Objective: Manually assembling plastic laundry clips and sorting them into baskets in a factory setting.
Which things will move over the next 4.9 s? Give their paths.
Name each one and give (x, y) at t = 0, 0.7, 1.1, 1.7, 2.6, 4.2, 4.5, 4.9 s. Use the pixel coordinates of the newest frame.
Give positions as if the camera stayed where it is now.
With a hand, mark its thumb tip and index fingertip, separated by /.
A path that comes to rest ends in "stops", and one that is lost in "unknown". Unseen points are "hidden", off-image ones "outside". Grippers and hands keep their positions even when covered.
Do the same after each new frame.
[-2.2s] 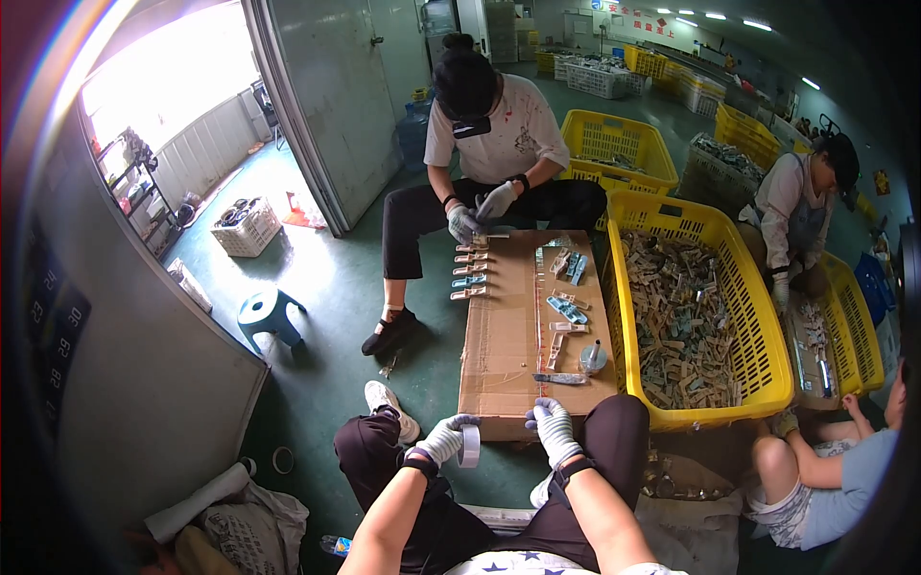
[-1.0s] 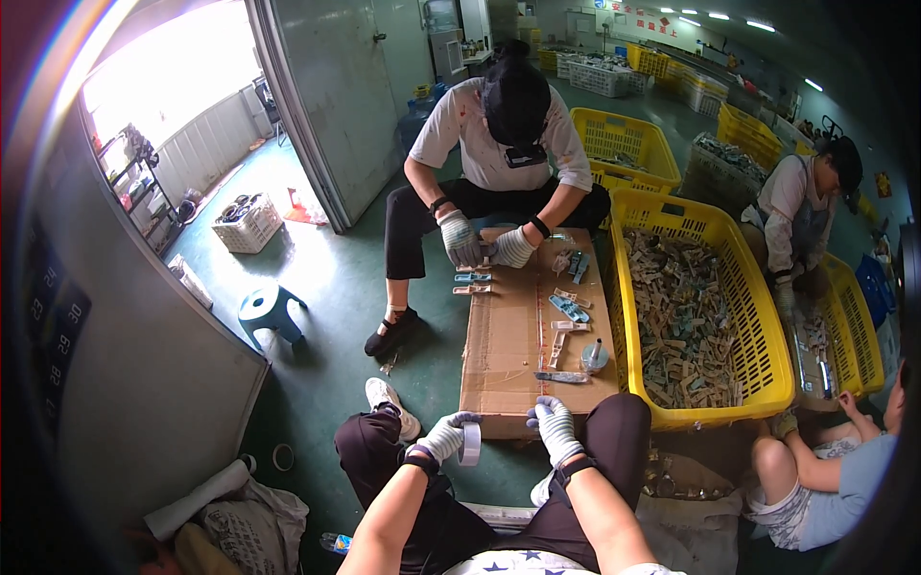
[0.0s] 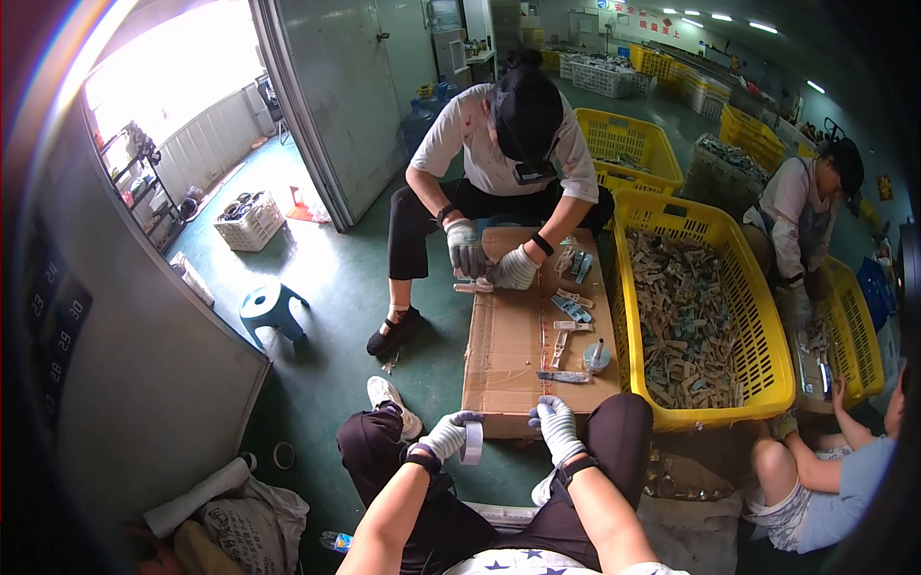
flat metal knife: (566, 377) (561, 377) (553, 389) (560, 385) (557, 386) (556, 386) (556, 389) (511, 407)
right hand: (542, 406)/(540, 402) (562, 386)/(566, 374) (553, 396)/(557, 388) (556, 394)/(559, 387) (554, 395)/(562, 386) (553, 395)/(560, 386) (555, 394)/(560, 387) (516, 409)/(519, 405)

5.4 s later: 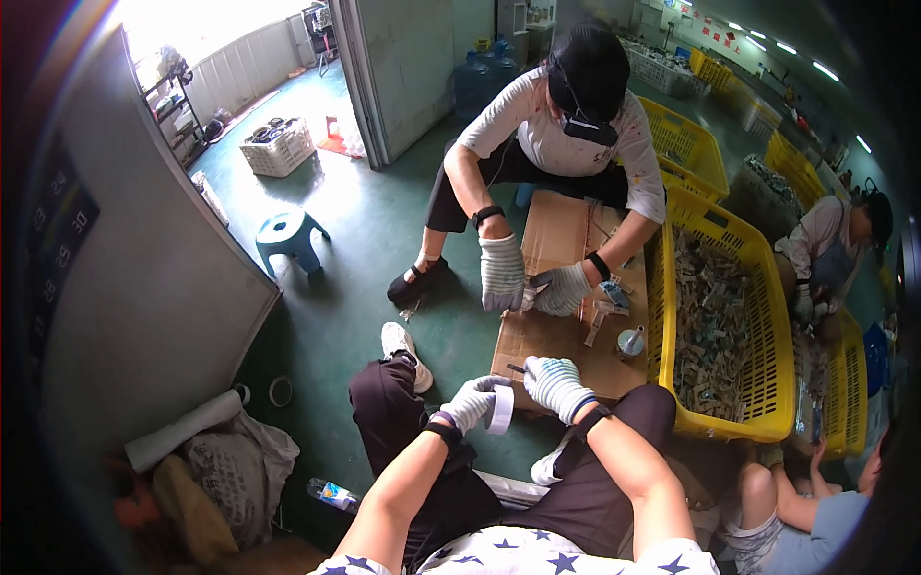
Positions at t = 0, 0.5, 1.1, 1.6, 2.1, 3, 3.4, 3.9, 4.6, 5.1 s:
roll of tape: (499, 410) (497, 420) (492, 434) (496, 424) (526, 358) (531, 353) (522, 339) (527, 338) (501, 370) (502, 396)
flat metal knife: (527, 372) (516, 382) (506, 368) (560, 352) (611, 356) stops
left hand: (507, 398)/(511, 383) (503, 406)/(507, 396) (497, 423)/(510, 417) (500, 413)/(511, 402) (524, 325)/(527, 315) (529, 223)/(505, 206) (538, 211)/(514, 203) (543, 213)/(515, 208) (494, 239)/(484, 210) (500, 364)/(486, 351)
right hand: (531, 375)/(535, 372) (524, 386)/(527, 382) (515, 386)/(509, 373) (562, 370)/(560, 351) (521, 370)/(511, 365) (532, 372)/(508, 355) (517, 377)/(514, 359) (519, 371)/(518, 351) (495, 400)/(488, 402) (499, 399)/(488, 400)

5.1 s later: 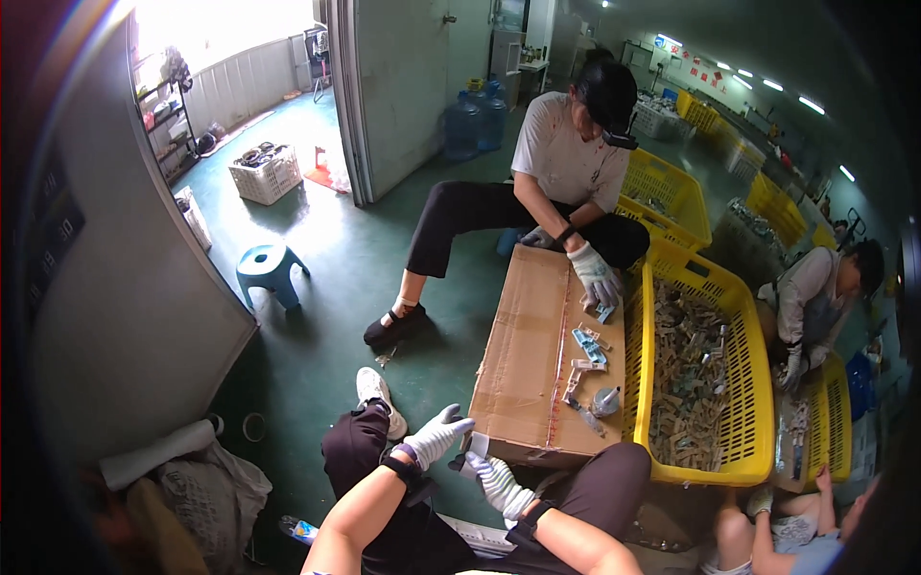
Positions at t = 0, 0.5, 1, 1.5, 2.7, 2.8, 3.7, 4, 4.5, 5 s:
roll of tape: (476, 454) (474, 457) (474, 460) (475, 454) (467, 463) (461, 462) (463, 466) (458, 471) (461, 473) (470, 462)
lidded plastic cup with straw: (606, 402) (606, 402) (606, 402) (606, 402) (606, 402) (606, 402) (613, 362) (622, 318) (672, 366) (787, 463)
left hand: (475, 424)/(462, 409) (484, 421)/(475, 407) (491, 416)/(475, 407) (460, 445)/(476, 431) (470, 447)/(480, 444) (469, 453)/(477, 439) (472, 457)/(476, 447) (465, 469)/(470, 457) (466, 465)/(472, 456) (477, 455)/(483, 444)
right hand: (473, 457)/(462, 457) (474, 460)/(465, 455) (472, 460)/(462, 460) (470, 469)/(472, 456) (477, 490)/(485, 464) (529, 496)/(541, 467) (624, 356)/(623, 351) (630, 318)/(631, 308) (692, 366)/(690, 354) (815, 457)/(817, 438)

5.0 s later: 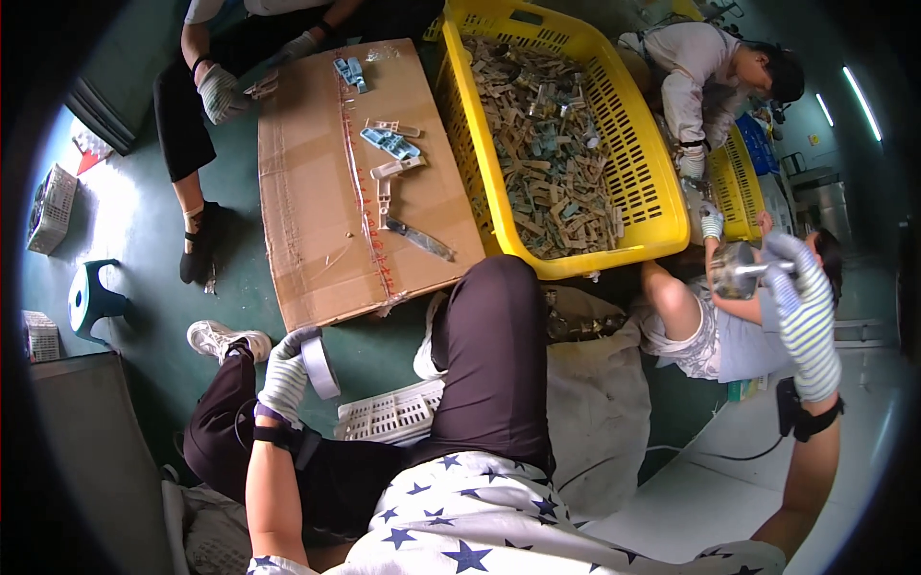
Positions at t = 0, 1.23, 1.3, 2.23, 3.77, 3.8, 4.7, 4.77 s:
roll of tape: (319, 365) (318, 382) (316, 379) (311, 377) (313, 388) (314, 387) (321, 385) (321, 382)
lidded plastic cup with straw: (735, 270) (394, 58) stops
bunch of mostly blue clips: hidden hidden hidden hidden (493, 132) (501, 126) (351, 86) (358, 93)
left hand: (320, 352)/(318, 335) (323, 372)/(321, 358) (322, 369)/(319, 354) (309, 363)/(305, 352) (313, 372)/(312, 365) (317, 374)/(312, 363) (323, 370)/(320, 359) (322, 368)/(320, 357)
right hand: (778, 270)/(775, 241) (434, 50)/(442, 16) (454, 67)/(464, 31) (536, 183)/(542, 157) (489, 145)/(487, 134) (492, 139)/(489, 128) (362, 89)/(361, 76) (392, 84)/(395, 73)

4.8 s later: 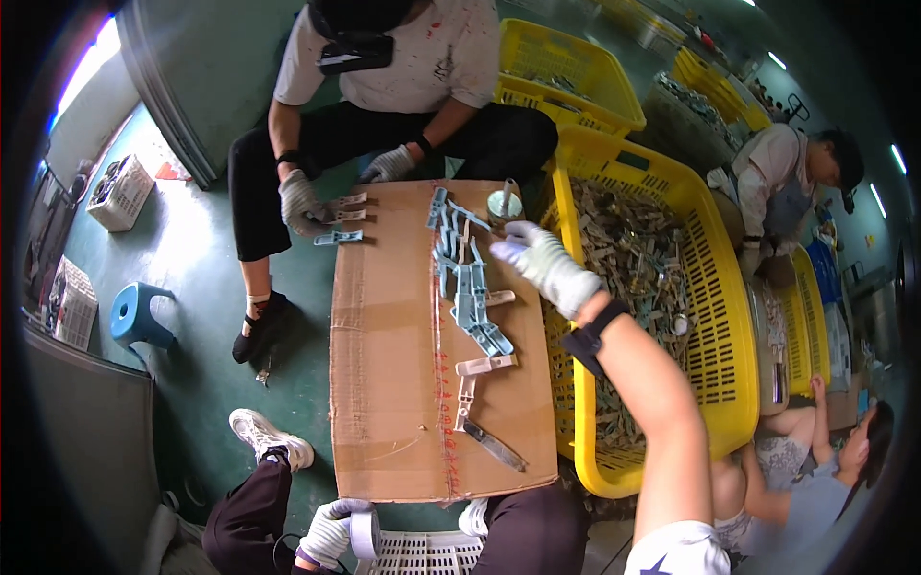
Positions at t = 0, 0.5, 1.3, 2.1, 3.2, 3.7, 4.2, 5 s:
bunch of blue clips: hidden hidden (595, 377) (491, 271) (466, 306) (466, 306) (466, 306) hidden
bunch of beige and blue clips: hidden hidden hidden hidden hidden (604, 399) (647, 336) (421, 332)
left hand: (368, 521)/(368, 511) (353, 522)/(355, 515) (365, 520)/(363, 512) (374, 517)/(373, 508) (352, 523)/(349, 515) (353, 526)/(348, 518) (367, 517)/(365, 509) (372, 515)/(371, 506)
right hand: (498, 250)/(502, 230) (572, 401)/(592, 364) (583, 383)/(583, 377) (479, 270)/(479, 255) (591, 423)/(608, 394) (596, 405)/(607, 385) (632, 346)/(637, 326) (441, 285)/(444, 258)

